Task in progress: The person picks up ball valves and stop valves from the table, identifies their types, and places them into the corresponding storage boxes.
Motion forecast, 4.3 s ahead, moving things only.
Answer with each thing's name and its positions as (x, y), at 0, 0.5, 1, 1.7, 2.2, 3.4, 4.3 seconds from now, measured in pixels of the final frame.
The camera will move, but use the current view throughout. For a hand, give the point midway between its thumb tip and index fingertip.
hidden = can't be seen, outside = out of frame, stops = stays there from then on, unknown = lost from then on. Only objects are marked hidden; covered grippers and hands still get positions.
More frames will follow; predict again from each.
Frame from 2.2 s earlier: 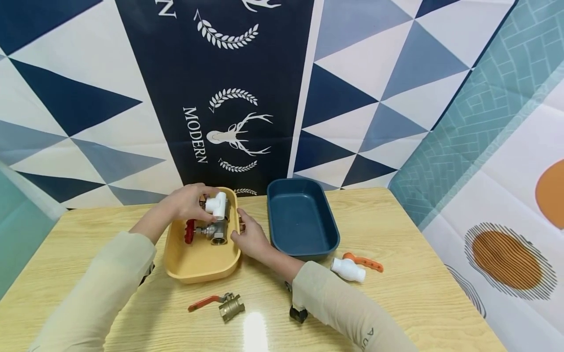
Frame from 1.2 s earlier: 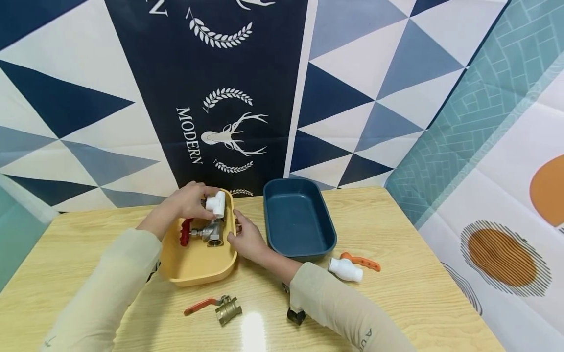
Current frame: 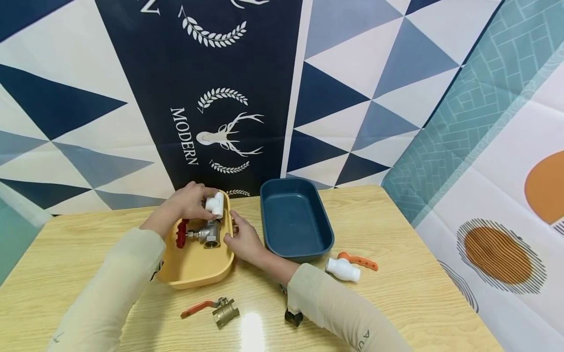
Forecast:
left hand: (226, 205) (227, 206) (227, 207) (226, 209) (222, 207) (220, 206) (211, 211)

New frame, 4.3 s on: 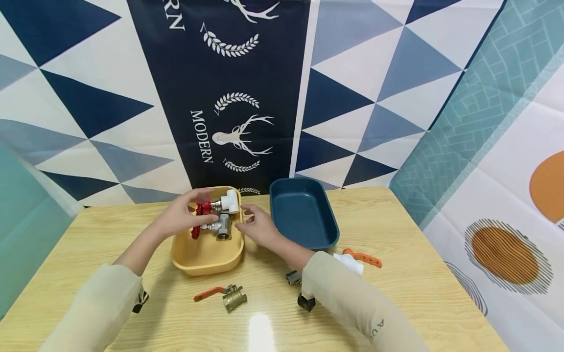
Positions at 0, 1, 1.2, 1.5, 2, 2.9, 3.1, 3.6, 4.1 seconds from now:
left hand: (224, 204) (210, 223) (207, 226) (205, 230) (201, 237) (203, 253) (207, 258) (214, 268) (224, 280)
right hand: (247, 214) (266, 205) (272, 204) (283, 204) (300, 202) (330, 199) (335, 201) (337, 207) (338, 208)

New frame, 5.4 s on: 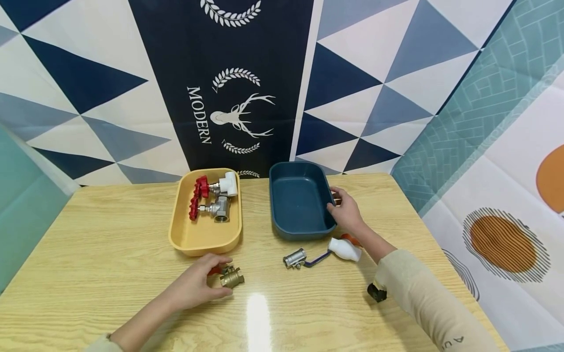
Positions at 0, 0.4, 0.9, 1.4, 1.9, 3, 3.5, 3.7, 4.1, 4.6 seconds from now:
brass ball valve with red lever: (229, 278) (229, 278) (229, 278) (227, 277) (229, 265) (249, 223) (255, 211) (258, 205) (266, 191) (271, 183)
left hand: (242, 277) (244, 278) (242, 280) (239, 279) (246, 269) (265, 226) (271, 212) (274, 208) (281, 193) (285, 184)

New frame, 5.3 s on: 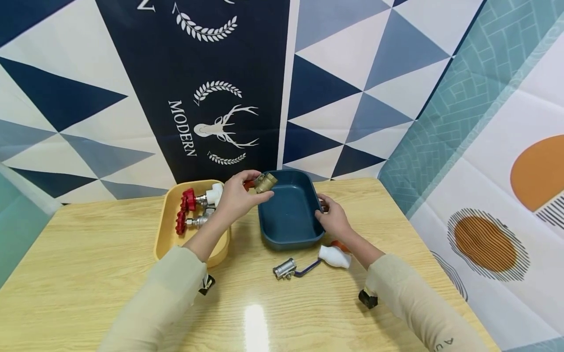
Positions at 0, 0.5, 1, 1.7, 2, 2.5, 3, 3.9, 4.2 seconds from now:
brass ball valve with red lever: (263, 183) (270, 179) (273, 179) (277, 178) (279, 179) (281, 179) (286, 180) (288, 183) (290, 185)

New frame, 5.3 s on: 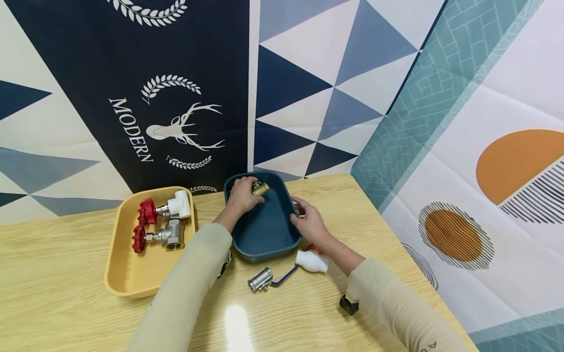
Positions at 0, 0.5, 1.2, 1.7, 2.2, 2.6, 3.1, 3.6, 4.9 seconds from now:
left hand: (269, 189) (269, 190) (269, 192) (269, 192) (269, 191) (272, 191) (274, 188) (278, 194) (270, 247)

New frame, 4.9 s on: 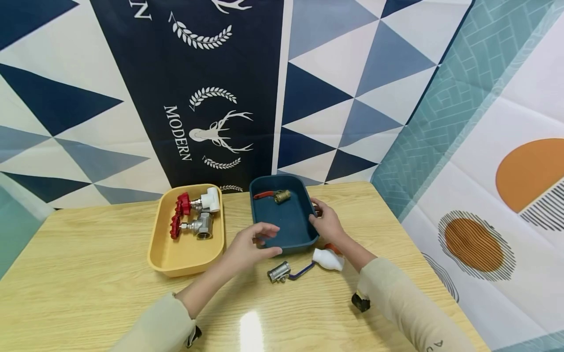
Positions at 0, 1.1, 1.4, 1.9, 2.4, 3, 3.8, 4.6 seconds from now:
silver ball valve with blue lever: (282, 272) (282, 272) (282, 272) (282, 272) (282, 272) (283, 270) (283, 272) (277, 246)
left hand: (290, 240) (290, 266) (292, 265) (293, 266) (295, 269) (296, 271) (295, 274) (292, 247)

